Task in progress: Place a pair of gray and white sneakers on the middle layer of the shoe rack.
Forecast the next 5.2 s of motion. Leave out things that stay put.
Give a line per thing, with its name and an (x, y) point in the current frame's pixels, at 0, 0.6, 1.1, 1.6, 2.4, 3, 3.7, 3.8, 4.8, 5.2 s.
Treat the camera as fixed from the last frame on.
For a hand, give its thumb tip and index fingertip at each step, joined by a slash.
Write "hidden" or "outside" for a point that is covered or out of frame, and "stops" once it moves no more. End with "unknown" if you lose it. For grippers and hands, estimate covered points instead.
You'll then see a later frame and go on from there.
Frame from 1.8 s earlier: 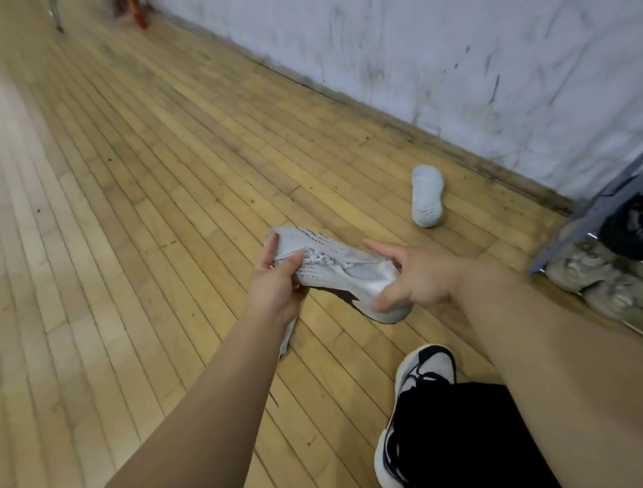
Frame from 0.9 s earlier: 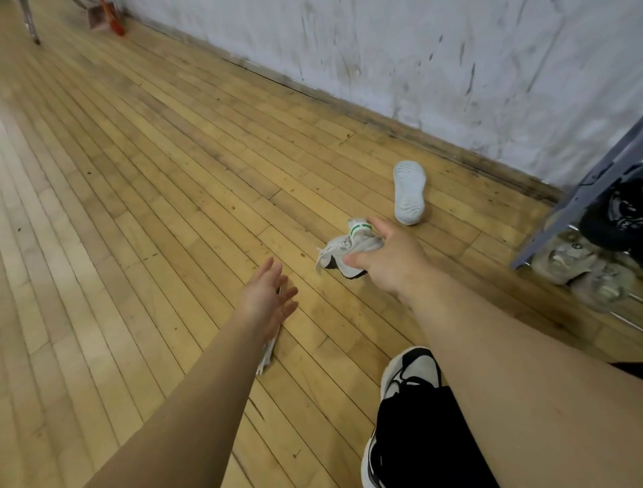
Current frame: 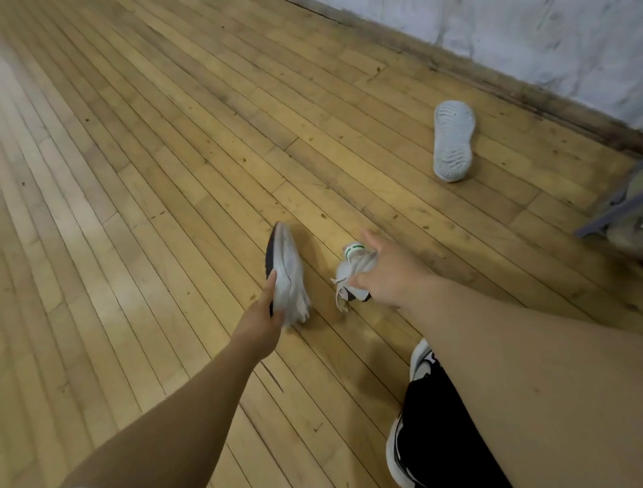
gray and white sneaker with green heel stripe: (354, 274) (390, 175) hidden hidden hidden outside outside outside outside outside
gray and white sneaker with green heel stripe: (286, 277) (319, 223) hidden hidden hidden outside outside outside hidden hidden
left hand: (281, 305)/(271, 268) (335, 231)/(319, 217) unknown
right hand: (349, 278)/(362, 225) (398, 195)/(414, 130) unknown

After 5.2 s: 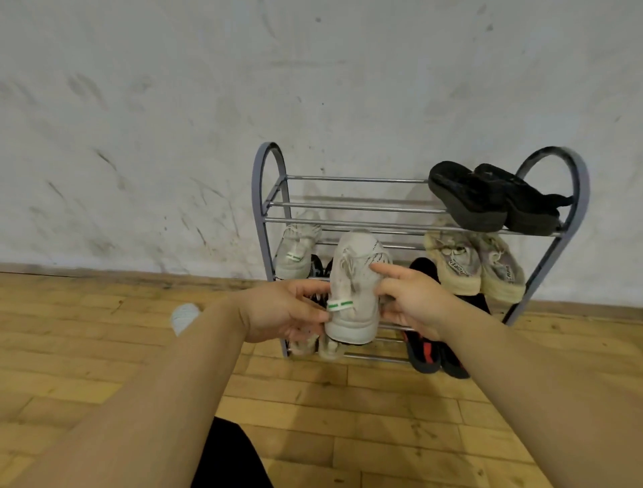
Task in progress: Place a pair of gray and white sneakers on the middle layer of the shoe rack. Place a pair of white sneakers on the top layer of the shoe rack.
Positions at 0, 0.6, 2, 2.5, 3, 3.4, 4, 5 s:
gray and white sneaker with green heel stripe: (356, 286) (329, 237) (327, 243) stops
white sneaker with black heel lettering: hidden hidden hidden hidden hidden outside outside (267, 238)
left hand: (328, 321)/(345, 294) (308, 260)/(306, 234) (302, 281)/(303, 256) (366, 279)/(350, 248) outside outside outside (240, 297)/(241, 250)
right hand: (372, 291)/(367, 266) (342, 241)/(348, 233) (329, 275)/(335, 252) (415, 276)/(421, 250) outside outside outside (265, 270)/(277, 207)

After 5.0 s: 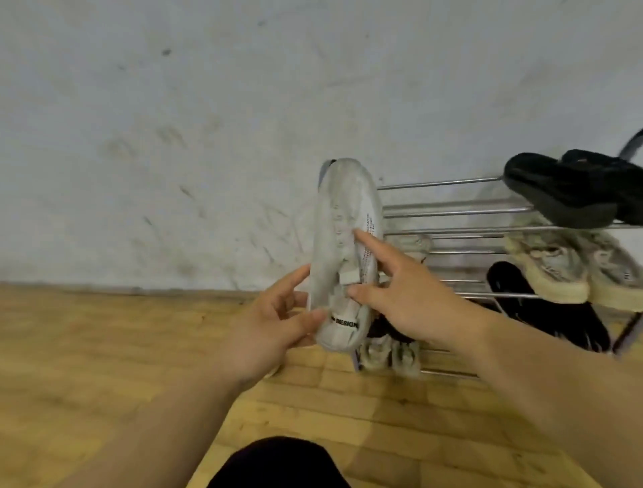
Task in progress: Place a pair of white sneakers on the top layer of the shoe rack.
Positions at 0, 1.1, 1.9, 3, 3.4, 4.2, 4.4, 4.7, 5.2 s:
white sneaker with black heel lettering: (344, 254) (325, 390) (328, 413) (425, 228) (457, 211) (423, 203) (423, 203) (416, 204) (401, 205)
white sneaker with pale sole: hidden (261, 346) (258, 389) (335, 218) (366, 213) (366, 205) (362, 205) stops
left hand: (326, 314)/(321, 268) (277, 381)/(275, 362) (285, 394)/(263, 378) (354, 244)/(314, 197) (395, 233)/(358, 198) (382, 224)/(369, 203) (378, 225)/(364, 207) (369, 222)/(352, 204) (362, 225)/(355, 205)
right hand: (346, 286)/(352, 223) (324, 397)/(327, 371) (332, 417)/(333, 390) (440, 231)/(449, 192) (473, 206)/(485, 180) (411, 216)/(428, 184) (408, 230)/(424, 190) (404, 228)/(422, 186) (389, 226)/(402, 187)

